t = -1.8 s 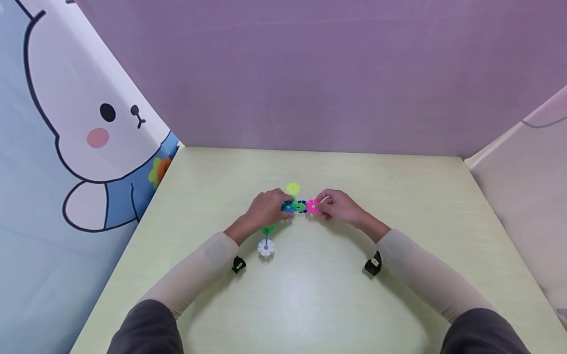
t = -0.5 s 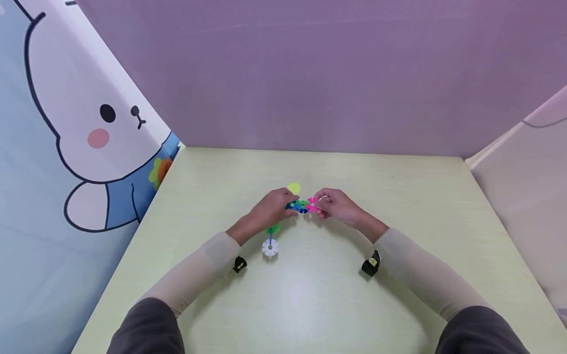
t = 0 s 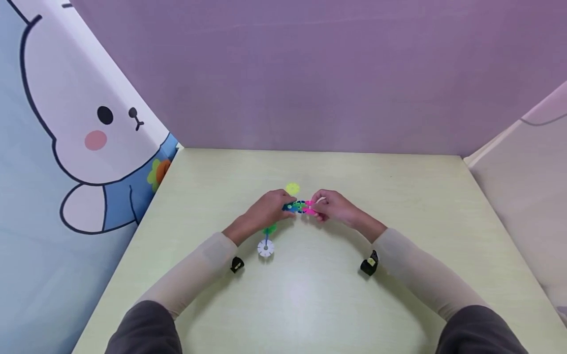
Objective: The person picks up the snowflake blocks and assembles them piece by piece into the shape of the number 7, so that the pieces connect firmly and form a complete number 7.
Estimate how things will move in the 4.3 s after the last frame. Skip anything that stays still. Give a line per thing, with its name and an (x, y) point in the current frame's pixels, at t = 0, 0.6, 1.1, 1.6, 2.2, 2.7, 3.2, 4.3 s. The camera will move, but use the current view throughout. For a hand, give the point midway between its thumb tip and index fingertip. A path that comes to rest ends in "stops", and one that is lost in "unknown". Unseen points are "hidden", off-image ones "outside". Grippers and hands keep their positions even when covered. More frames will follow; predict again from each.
multicolored snowflake block assembly: (269, 229) (265, 232) (261, 234) (253, 237) (250, 237) (253, 235) stops
light blue snowflake block: (290, 207) (287, 211) (284, 215) (276, 216) (272, 216) (275, 215) stops
green snowflake block: (299, 206) (296, 210) (292, 214) (285, 215) (281, 215) (284, 213) stops
pink snowflake block: (310, 207) (306, 212) (303, 217) (296, 218) (292, 218) (295, 215) stops
left hand: (295, 209) (290, 212) (287, 216) (279, 219) (275, 218) (278, 217) stops
right hand: (310, 205) (313, 199) (305, 195) (298, 205) (300, 206) (304, 203) (310, 208) (308, 217)

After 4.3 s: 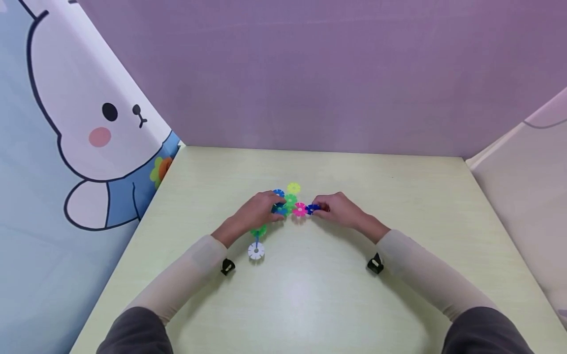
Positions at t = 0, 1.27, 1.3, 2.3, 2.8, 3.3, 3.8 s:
multicolored snowflake block assembly: (259, 231) (260, 230) (260, 230) (256, 229) (253, 234) (250, 237) (246, 235)
pink snowflake block: (300, 209) (302, 208) (302, 208) (297, 207) (295, 208) (292, 208) (288, 207)
dark blue snowflake block: (313, 208) (314, 206) (313, 206) (308, 204) (304, 205) (301, 205) (297, 204)
left hand: (283, 212) (286, 210) (286, 210) (290, 206) (296, 209) (295, 212) (290, 210)
right hand: (311, 214) (310, 212) (310, 212) (305, 210) (302, 211) (300, 211) (302, 205)

